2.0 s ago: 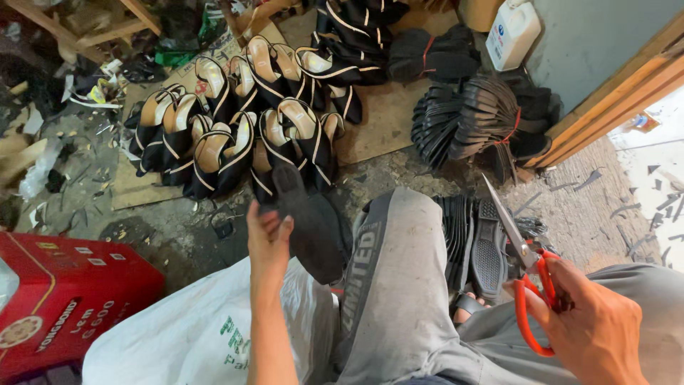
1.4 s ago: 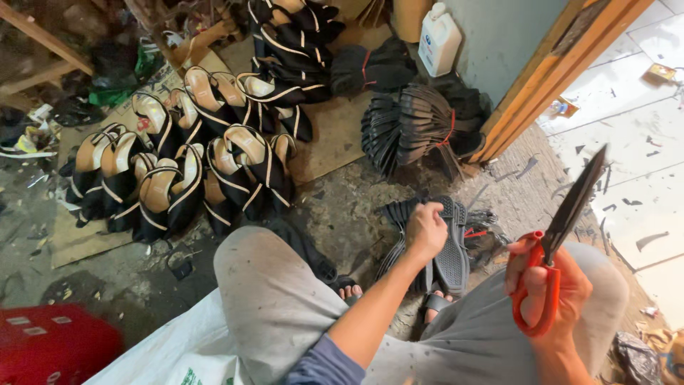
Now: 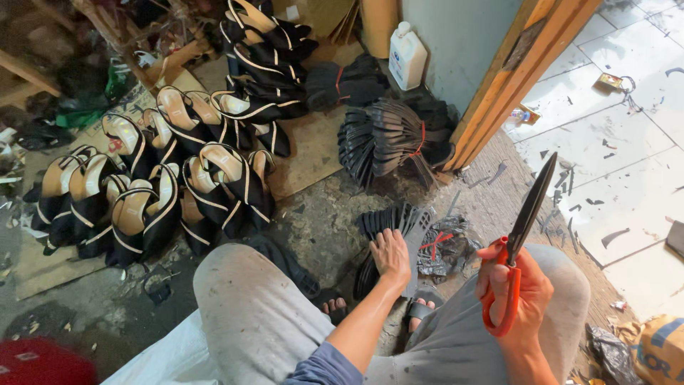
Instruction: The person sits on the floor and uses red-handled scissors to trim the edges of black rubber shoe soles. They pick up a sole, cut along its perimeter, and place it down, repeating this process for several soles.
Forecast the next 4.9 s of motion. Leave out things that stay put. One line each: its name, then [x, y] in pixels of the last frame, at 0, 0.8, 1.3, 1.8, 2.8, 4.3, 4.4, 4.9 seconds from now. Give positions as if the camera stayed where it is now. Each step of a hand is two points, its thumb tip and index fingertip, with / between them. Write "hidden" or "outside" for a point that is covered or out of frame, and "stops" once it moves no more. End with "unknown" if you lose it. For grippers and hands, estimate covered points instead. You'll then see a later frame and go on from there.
red-handled scissors: [510, 257] [461, 251] [441, 277] [420, 288] [450, 288] [451, 275] [455, 268] [458, 275]
black rubber shoe sole: [411, 248] [401, 227] [373, 292] [343, 264] [333, 312] [348, 305] [345, 308] [342, 314]
left hand: [404, 236]/[400, 227] [424, 254]/[400, 215] [324, 245]/[325, 230] [325, 243]/[327, 243] [352, 281]/[351, 283] [364, 274]/[368, 274] [365, 275]/[369, 274] [368, 290]/[375, 285]
right hand: [499, 265]/[484, 251] [445, 265]/[459, 264] [418, 316]/[427, 301] [417, 318]/[435, 278] [463, 327]/[475, 282] [460, 310]/[471, 270] [464, 305]/[476, 263] [480, 311]/[485, 264]

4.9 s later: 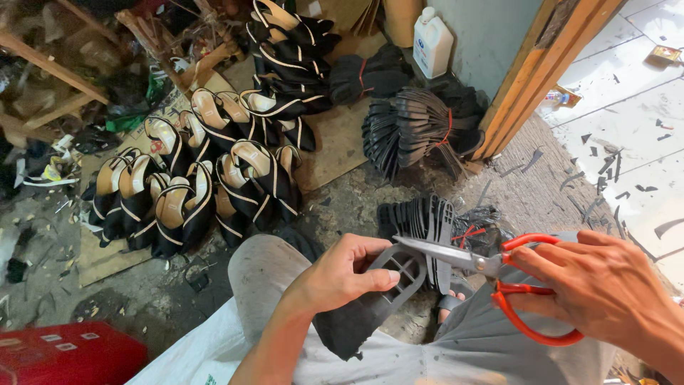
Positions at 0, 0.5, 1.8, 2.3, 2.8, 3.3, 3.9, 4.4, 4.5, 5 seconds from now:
red-handled scissors: [488, 266] [504, 253] [437, 279] [438, 274] [460, 264] [438, 273] [438, 269] [441, 264] stops
black rubber shoe sole: [369, 303] [350, 173] [294, 213] [304, 208] [354, 232] [364, 252] [369, 259] [376, 271] [379, 270] [389, 278]
left hand: [394, 279]/[401, 275] [365, 243]/[350, 199] [362, 246]/[314, 213] [365, 246]/[323, 207] [378, 262]/[351, 230] [360, 249]/[340, 224] [369, 259]/[353, 233] [380, 269]/[363, 237] [382, 270]/[367, 240] [390, 277]/[376, 239]
right hand: [513, 303]/[518, 254] [505, 279]/[519, 260] [435, 310]/[458, 272] [443, 307]/[459, 269] [435, 299]/[440, 289] [437, 299]/[453, 264] [437, 303]/[458, 265] [442, 298]/[462, 260] stops

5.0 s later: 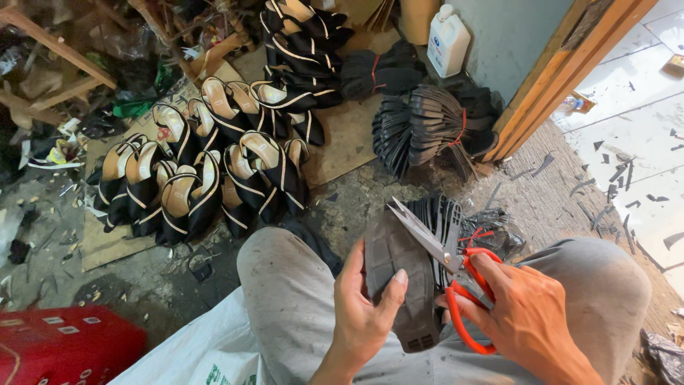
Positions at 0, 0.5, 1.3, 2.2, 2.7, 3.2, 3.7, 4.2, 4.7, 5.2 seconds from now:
red-handled scissors: [451, 262] [467, 259] [487, 268] [499, 259] [448, 267] [450, 270] [451, 273] [447, 269] stops
black rubber shoe sole: [400, 276] [389, 288] [380, 302] [353, 214] [340, 243] [337, 233] [335, 233] [353, 242] [353, 235] [352, 232]
left hand: [401, 275]/[387, 236] [392, 282]/[389, 233] [382, 298]/[403, 245] [367, 249]/[361, 211] [381, 246]/[373, 242] [376, 244]/[359, 226] [375, 247]/[361, 237] [388, 260]/[373, 231] [387, 254]/[350, 209] [383, 252]/[355, 214]
right hand: [450, 298]/[473, 261] [471, 294]/[494, 256] [504, 307]/[512, 255] [495, 283]/[508, 271] [445, 303]/[470, 257] [448, 304]/[474, 262] [453, 310]/[475, 275] [449, 302]/[470, 265] [449, 305]/[467, 266] [444, 304]/[463, 263]

